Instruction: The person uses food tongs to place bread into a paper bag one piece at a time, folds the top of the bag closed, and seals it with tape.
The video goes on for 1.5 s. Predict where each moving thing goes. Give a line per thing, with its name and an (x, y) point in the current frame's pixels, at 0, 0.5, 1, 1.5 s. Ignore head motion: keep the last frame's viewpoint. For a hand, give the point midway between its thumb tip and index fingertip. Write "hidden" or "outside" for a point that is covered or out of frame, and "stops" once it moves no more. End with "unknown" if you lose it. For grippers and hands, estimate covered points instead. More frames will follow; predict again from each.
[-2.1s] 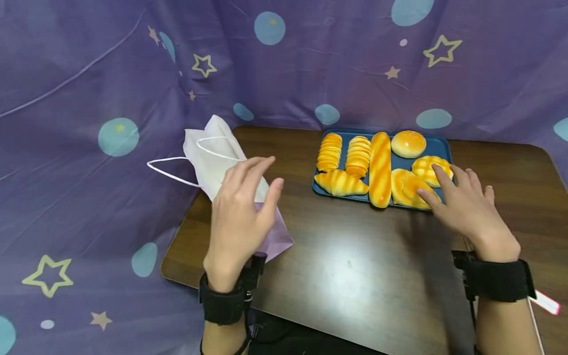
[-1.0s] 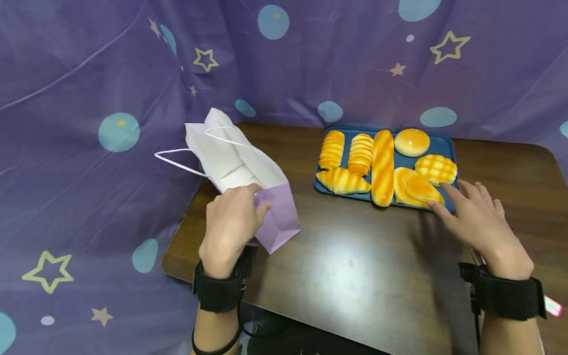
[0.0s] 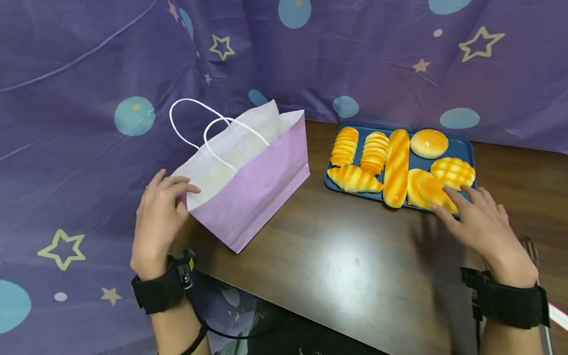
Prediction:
purple paper bag: (247, 177) (246, 164) (248, 166) (256, 171)
left hand: (188, 196) (229, 168) (233, 170) (204, 162)
right hand: (446, 196) (456, 199) (461, 202) (486, 213)

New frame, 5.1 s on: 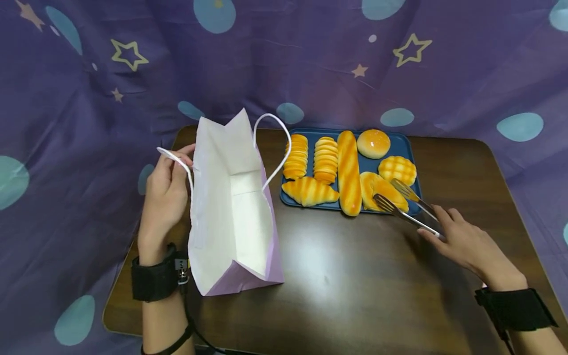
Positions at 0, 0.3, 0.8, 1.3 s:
metal food tongs: (422, 219) (421, 217) (424, 215) (432, 205)
flat teardrop-shaped pastry: (381, 192) (381, 192) (381, 193) (387, 175)
right hand: (432, 221) (432, 223) (433, 225) (447, 212)

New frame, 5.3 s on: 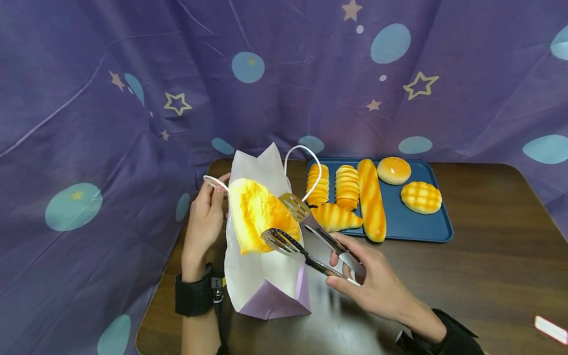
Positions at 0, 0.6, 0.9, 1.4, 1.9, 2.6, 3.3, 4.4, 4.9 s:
purple paper bag: (264, 258) (267, 234) (277, 233) stops
metal food tongs: (327, 254) (330, 254) (364, 232) (436, 200) (452, 214) (445, 214) (442, 213) (450, 200) (454, 186)
flat teardrop-shaped pastry: (260, 215) (296, 265) stops
crosshatched oval bun: (421, 197) (421, 197) (421, 197) (421, 197) (421, 197) (421, 197) (425, 190) (420, 176) (408, 148)
right hand: (330, 259) (333, 256) (370, 244) (445, 207) (468, 225) (464, 222) (461, 224) (467, 211) (468, 195)

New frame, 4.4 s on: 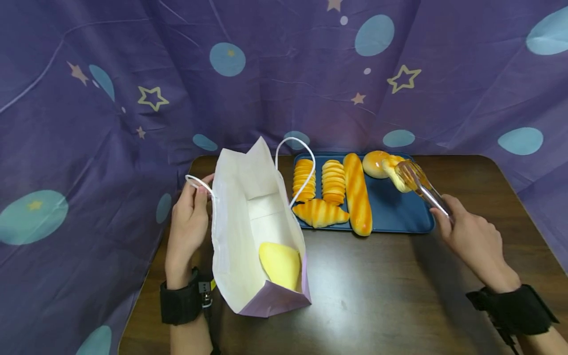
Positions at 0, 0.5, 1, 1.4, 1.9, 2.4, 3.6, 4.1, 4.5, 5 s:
metal food tongs: (431, 195) (433, 182) (423, 174) (385, 192) (330, 207) (311, 213) (400, 179) (428, 176) (419, 180) (413, 182)
crosshatched oval bun: (399, 173) (386, 145) (363, 123) (317, 146) (270, 179) (257, 189) (276, 239) stops
right hand: (447, 206) (446, 191) (432, 187) (398, 205) (348, 222) (330, 225) (404, 182) (442, 180) (433, 187) (427, 189)

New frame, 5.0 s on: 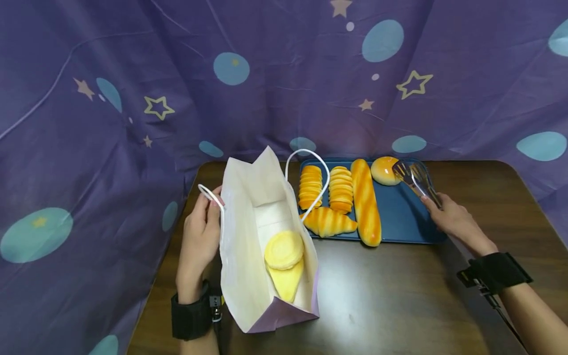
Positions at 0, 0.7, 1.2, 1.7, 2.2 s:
metal food tongs: (424, 188) (420, 188) (421, 187) (435, 172) (431, 163)
smooth round bun: (386, 171) (386, 168) (389, 169) (397, 144) (379, 124)
right hand: (439, 196) (433, 196) (436, 194) (446, 186) (445, 173)

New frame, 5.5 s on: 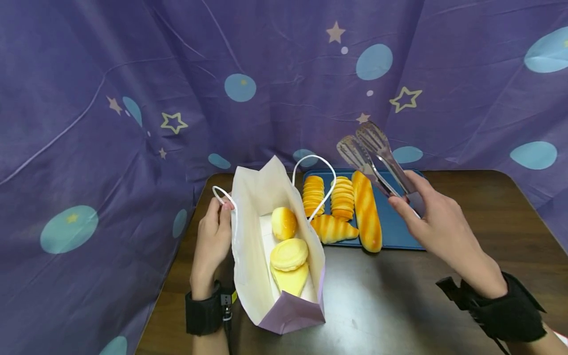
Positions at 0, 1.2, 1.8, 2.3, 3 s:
metal food tongs: (389, 177) (402, 232) stops
right hand: (402, 188) (418, 221) (405, 224) (398, 232) (401, 230)

